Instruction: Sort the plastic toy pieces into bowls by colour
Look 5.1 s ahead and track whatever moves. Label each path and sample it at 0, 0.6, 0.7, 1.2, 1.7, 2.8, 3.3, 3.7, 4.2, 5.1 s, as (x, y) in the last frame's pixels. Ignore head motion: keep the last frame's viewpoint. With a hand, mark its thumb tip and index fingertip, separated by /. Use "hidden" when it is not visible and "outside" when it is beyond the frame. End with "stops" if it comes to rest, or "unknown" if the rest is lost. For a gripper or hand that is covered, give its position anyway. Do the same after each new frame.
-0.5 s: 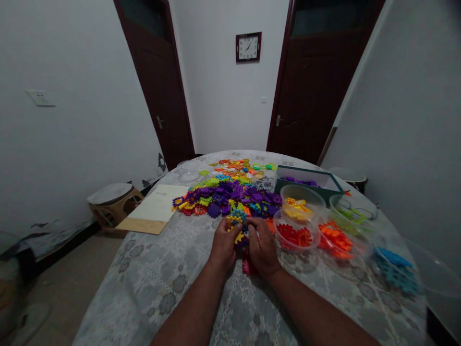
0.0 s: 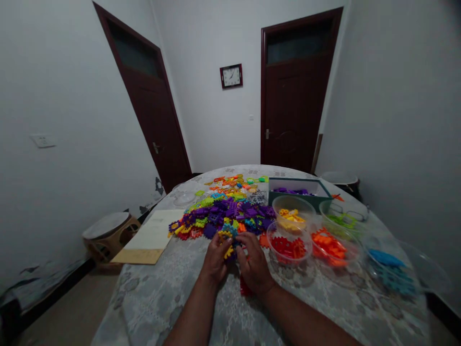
flat purple toy piece: hidden hidden hidden hidden hidden (233, 243) (236, 249) (238, 242) (229, 248) (246, 224)
right hand: (240, 247)/(235, 240) (240, 248)/(234, 240) (239, 249)/(234, 240) (237, 255)/(233, 241) (241, 250)/(235, 238) (242, 247)/(238, 239) (240, 246)/(242, 248) (244, 246)/(243, 244) (235, 256)/(232, 251) (255, 231)/(252, 231)

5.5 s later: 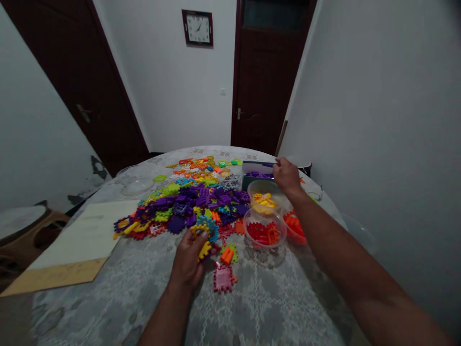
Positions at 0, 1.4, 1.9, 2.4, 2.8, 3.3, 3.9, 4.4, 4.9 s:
handful of mixed toy pieces: (205, 235) (205, 237) (209, 241) (216, 244) (216, 247) stops
blue gear piece: (209, 228) (292, 211) (332, 235) hidden hidden hidden hidden hidden hidden
blue gear piece: hidden (215, 231) (218, 235) (225, 238) (226, 239) (262, 182) hidden hidden hidden
left hand: (211, 233)/(204, 229) (209, 230)/(206, 226) (213, 232)/(210, 228) (217, 235)/(218, 230) (219, 236)/(217, 234) (214, 233)/(212, 233) (213, 232)/(214, 230) stops
right hand: (276, 166)/(274, 162) (300, 214)/(297, 209) (345, 225)/(339, 220) (232, 242)/(227, 229) (228, 248)/(224, 241) (269, 183)/(267, 184) (226, 238)/(221, 229) (240, 214)/(236, 212) unknown

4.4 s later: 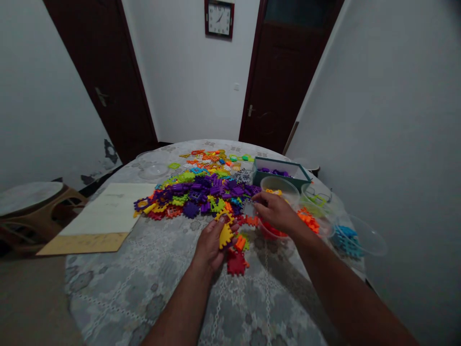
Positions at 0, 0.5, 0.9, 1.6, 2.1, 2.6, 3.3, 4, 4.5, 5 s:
handful of mixed toy pieces: (225, 231) (227, 231) (230, 236) (226, 240) (226, 241) hidden hidden hidden hidden hidden
yellow ring gear piece: (224, 218) (227, 217) (232, 219) (278, 195) hidden hidden hidden hidden hidden hidden
yellow square toy piece: (225, 235) (226, 236) (228, 241) (226, 240) (225, 241) (275, 190) hidden hidden hidden hidden
left hand: (227, 218)/(227, 218) (224, 218)/(228, 217) (231, 218)/(234, 219) (217, 214)/(231, 216) (213, 213)/(228, 214) (210, 212)/(227, 214) (217, 212)/(233, 215) (227, 220)/(227, 215) unknown

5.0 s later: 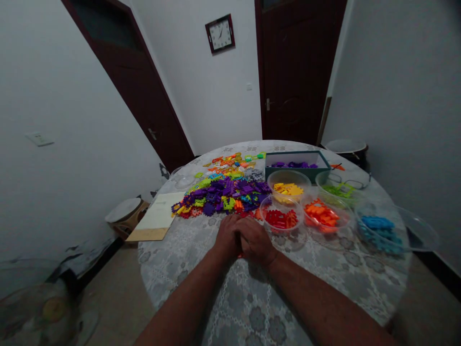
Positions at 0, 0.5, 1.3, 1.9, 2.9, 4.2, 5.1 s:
red square toy piece: hidden hidden hidden hidden (216, 212) hidden (236, 231)
lime green gear piece: hidden hidden hidden hidden (211, 222) (230, 235) (232, 230)
small orange block: hidden hidden (224, 221) hidden (223, 227) (239, 220) (244, 218)
flat orange toy piece: hidden hidden hidden hidden (224, 232) (247, 214) hidden
left hand: (244, 233)/(245, 227) (235, 228)/(236, 225) (224, 222)/(225, 219) (238, 227)/(237, 222) (213, 204)/(220, 206) (243, 222)/(244, 220) (241, 218)/(248, 212)
right hand: (240, 234)/(231, 236) (241, 235)/(237, 233) (245, 237)/(241, 235) (245, 242)/(245, 239) (232, 226)/(234, 227) (253, 212)/(249, 204) (289, 196)/(286, 194)

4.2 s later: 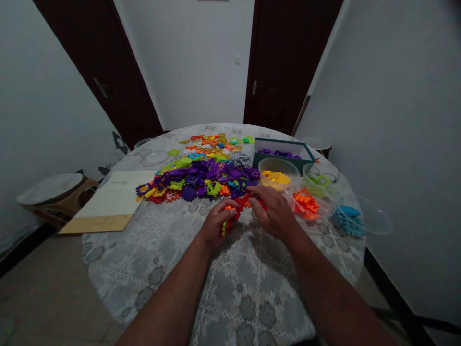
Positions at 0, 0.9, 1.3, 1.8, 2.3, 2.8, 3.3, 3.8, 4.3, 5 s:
red square toy piece: hidden (228, 222) (226, 227) (228, 228) (225, 216) (224, 216) (227, 214) (235, 214) (244, 211) (256, 199)
lime green gear piece: (225, 227) (226, 221) (225, 226) (226, 227) (233, 214) (231, 213) (242, 204) (311, 165) (323, 180) hidden
small orange block: (229, 209) (235, 206) (237, 209) (248, 201) hidden hidden hidden hidden hidden hidden
left hand: (237, 211)/(236, 209) (233, 207)/(239, 200) (236, 209)/(241, 201) (238, 206)/(244, 201) (225, 200)/(237, 203) (225, 199)/(237, 200) (228, 200)/(236, 200) (232, 217)/(239, 200) (241, 214)/(240, 197) (240, 213)/(240, 198)
right hand: (251, 200)/(246, 192) (285, 185)/(280, 183) (255, 198)/(250, 192) (250, 203)/(245, 200) (309, 180)/(306, 174) (234, 220)/(230, 210) (243, 209)/(239, 207) (313, 173)/(316, 166) (255, 201)/(251, 193) (263, 198)/(254, 193)

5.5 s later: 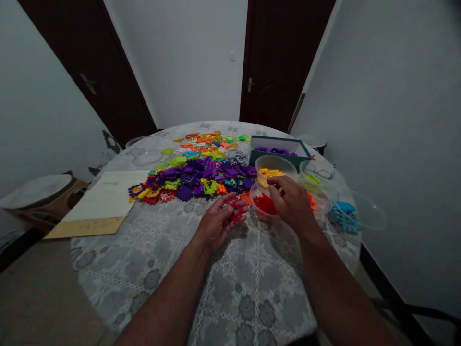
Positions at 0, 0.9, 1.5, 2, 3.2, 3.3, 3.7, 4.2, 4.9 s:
clump of purple, yellow and green toy pieces: (140, 192) (140, 192) (133, 195) hidden (198, 206) (203, 207) (206, 206) (208, 211) (207, 205)
left hand: (237, 208)/(235, 195) (230, 209)/(235, 199) (153, 191)/(148, 182) unknown
right hand: (270, 188)/(263, 184) (259, 199)/(257, 196) (214, 252)/(201, 252) (207, 254)/(198, 255) (213, 243)/(203, 228) (214, 242)/(203, 226) (218, 234)/(210, 217) (220, 230)/(213, 216) (222, 225)/(217, 211)

